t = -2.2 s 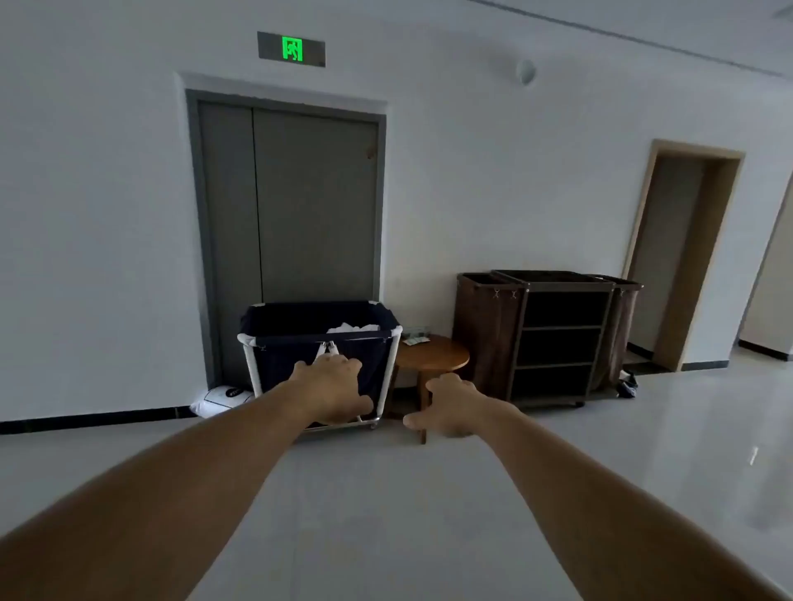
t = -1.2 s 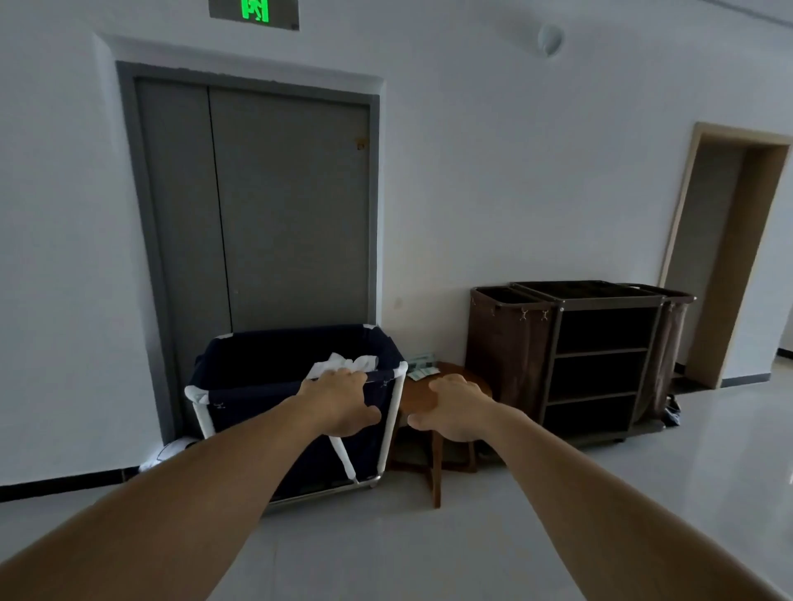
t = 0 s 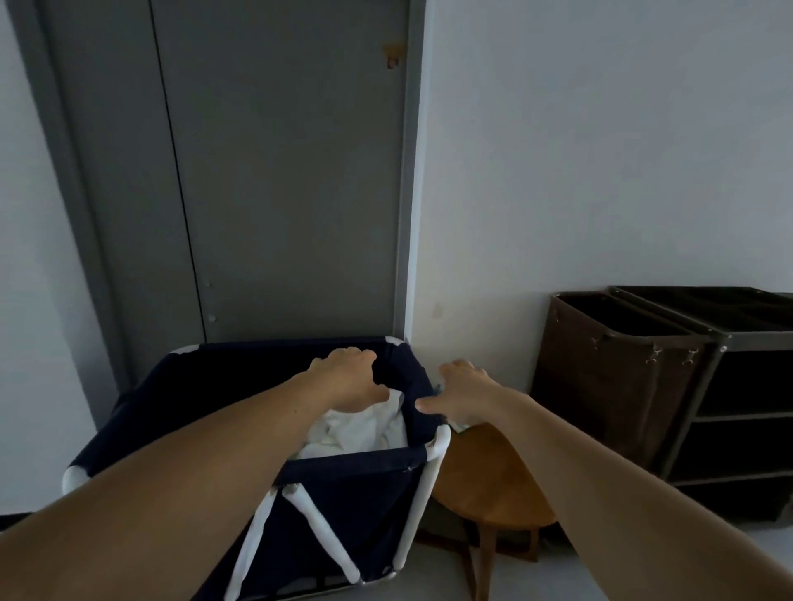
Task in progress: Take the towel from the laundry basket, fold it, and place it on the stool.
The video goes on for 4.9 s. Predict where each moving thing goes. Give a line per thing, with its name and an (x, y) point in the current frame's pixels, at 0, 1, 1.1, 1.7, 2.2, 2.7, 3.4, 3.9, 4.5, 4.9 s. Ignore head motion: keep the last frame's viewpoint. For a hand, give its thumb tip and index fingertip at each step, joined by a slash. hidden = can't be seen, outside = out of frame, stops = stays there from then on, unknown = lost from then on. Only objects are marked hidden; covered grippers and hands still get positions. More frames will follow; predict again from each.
white towel: (359, 425) (359, 425) (359, 425) (359, 425) (359, 425) (346, 383) (394, 304) (505, 279) (520, 385) (528, 371)
left hand: (387, 388)/(374, 355) (351, 343)/(339, 332) (344, 348)/(334, 338) (328, 388)/(313, 383) (322, 405)/(305, 399) (344, 375)/(329, 366) (404, 277)/(403, 263) (507, 240)/(502, 232) (517, 345)/(511, 326) (534, 321)/(534, 322)
right hand: (414, 398)/(435, 372) (369, 348)/(379, 333) (362, 354)/(370, 339) (352, 409)/(336, 386) (350, 424)/(330, 398) (344, 363)/(343, 362) (406, 294)/(410, 281) (512, 251)/(522, 249) (534, 332)/(532, 331) (548, 315)/(538, 310)

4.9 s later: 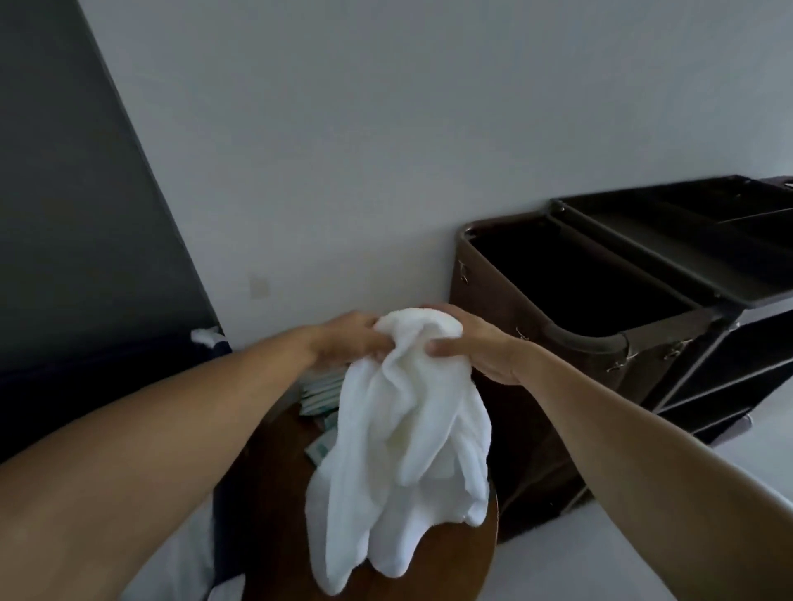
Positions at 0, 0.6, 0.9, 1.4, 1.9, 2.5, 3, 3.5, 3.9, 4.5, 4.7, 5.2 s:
white towel: (399, 440) (423, 446) (421, 440) (417, 447) (394, 439) (407, 435) (419, 512) (419, 512) (419, 512) (424, 501) (415, 503) (424, 504)
left hand: (398, 355)/(403, 345) (388, 411)/(396, 364) (409, 362)/(414, 333) (421, 391)/(420, 338) (357, 327)/(371, 321) (365, 281)/(368, 299) (431, 372)/(428, 380) (421, 469)/(405, 444) (428, 488)/(415, 460) (421, 492)/(421, 482) (420, 496)/(418, 486) (426, 473)/(419, 450)
right hand: (421, 353)/(411, 315) (442, 356)/(441, 353) (435, 354)/(419, 320) (415, 320)/(412, 317) (463, 322)/(459, 327) (456, 329)/(452, 317) (436, 341)/(440, 356) (470, 467)/(465, 445) (468, 478)/(456, 444) (443, 535)/(442, 498) (433, 556)/(438, 513) (426, 435)/(420, 437)

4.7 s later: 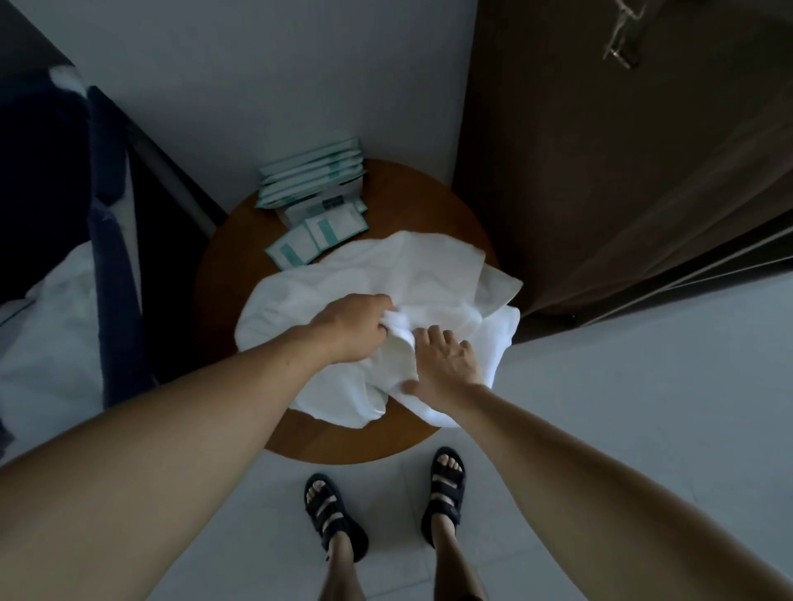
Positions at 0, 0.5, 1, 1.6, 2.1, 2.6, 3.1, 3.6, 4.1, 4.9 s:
white towel: (382, 328) (373, 343) (246, 284) (216, 312) (121, 364) outside (38, 295) hidden (63, 227) hidden
left hand: (386, 322)/(388, 308) (384, 301)/(381, 267) outside outside outside unknown
right hand: (403, 381)/(417, 336) (390, 245)/(381, 248) outside outside outside unknown

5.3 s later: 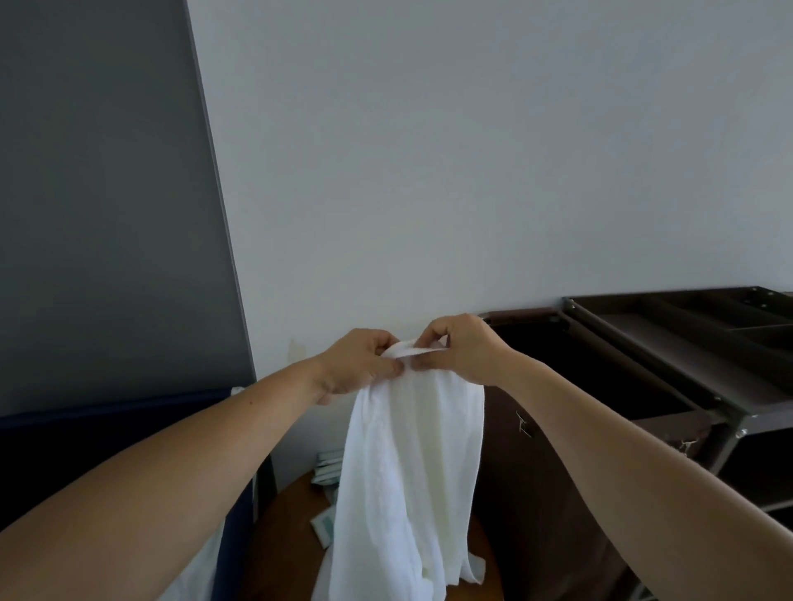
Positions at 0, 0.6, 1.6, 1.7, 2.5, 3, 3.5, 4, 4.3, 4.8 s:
white towel: (406, 483) (400, 470) (400, 462) (399, 436) (416, 388) (413, 390) (423, 388) (420, 381) (410, 390) (398, 407)
left hand: (402, 371)/(406, 363) (394, 347)/(402, 361) (392, 341)/(399, 337) (388, 319)/(393, 320) (362, 277)/(370, 243) (423, 327)/(384, 325) (366, 311)/(356, 333) (359, 349)/(344, 375) (341, 341)/(352, 340) (345, 299)/(348, 308)
right hand: (407, 364)/(421, 356) (433, 326)/(424, 348) (403, 306)/(417, 311) (410, 265)/(424, 271) (442, 138)/(458, 155) (400, 137)/(418, 154) (473, 138)/(489, 161) (447, 124)/(457, 143) (492, 127)/(496, 151) (471, 195)/(478, 214)

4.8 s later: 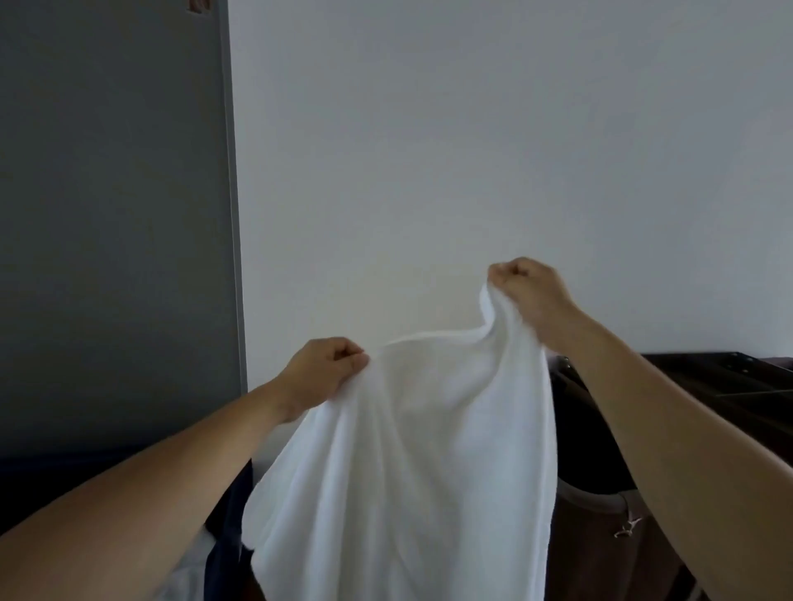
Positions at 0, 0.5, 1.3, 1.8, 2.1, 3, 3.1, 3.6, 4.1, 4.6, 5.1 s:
white towel: (415, 471) (422, 474) (463, 437) (451, 477) (437, 490) (431, 449) (428, 436) (406, 411) (369, 405) (374, 423) (381, 456)
left hand: (365, 357)/(367, 366) (419, 353)/(419, 366) (305, 385)/(305, 401) (424, 305)/(419, 321) (444, 327)/(438, 348) (427, 293)/(436, 299) (416, 273)/(425, 279) (346, 231)/(349, 243) (299, 213)/(301, 226) (257, 228)/(251, 241) (293, 254)/(294, 259)
right hand: (488, 266)/(495, 284) (451, 293)/(467, 314) (549, 240)/(552, 265) (504, 283)/(515, 303) (458, 316)/(471, 348) (457, 367)/(446, 342) (461, 370)/(467, 353) (512, 364)/(523, 327) (507, 321)/(524, 340) (485, 266)/(507, 264) (519, 293)/(537, 291)

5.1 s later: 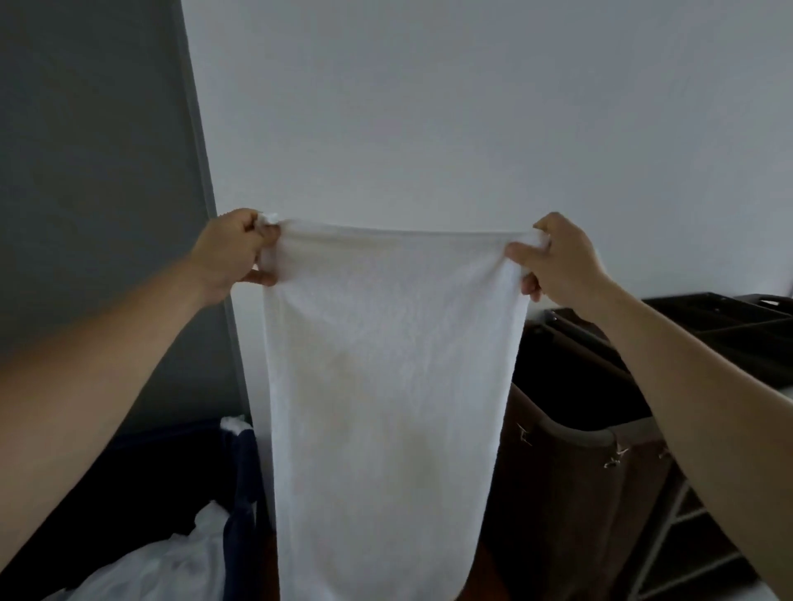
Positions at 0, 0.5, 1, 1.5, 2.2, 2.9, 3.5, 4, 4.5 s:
white towel: (387, 415) (445, 394) (456, 379) outside outside outside outside outside outside
left hand: (278, 224)/(280, 229) (340, 235)/(341, 239) (338, 271)/(340, 274) (282, 507)/(293, 505) (343, 561)/(341, 561) (358, 563)/(358, 564) (352, 575)/(349, 576) outside outside
right hand: (511, 246)/(528, 244) (538, 248)/(550, 247) (562, 292)/(583, 290) (530, 540)/(546, 535) (494, 594)/(504, 583) (483, 590)/(487, 598) (491, 600)/outside outside outside

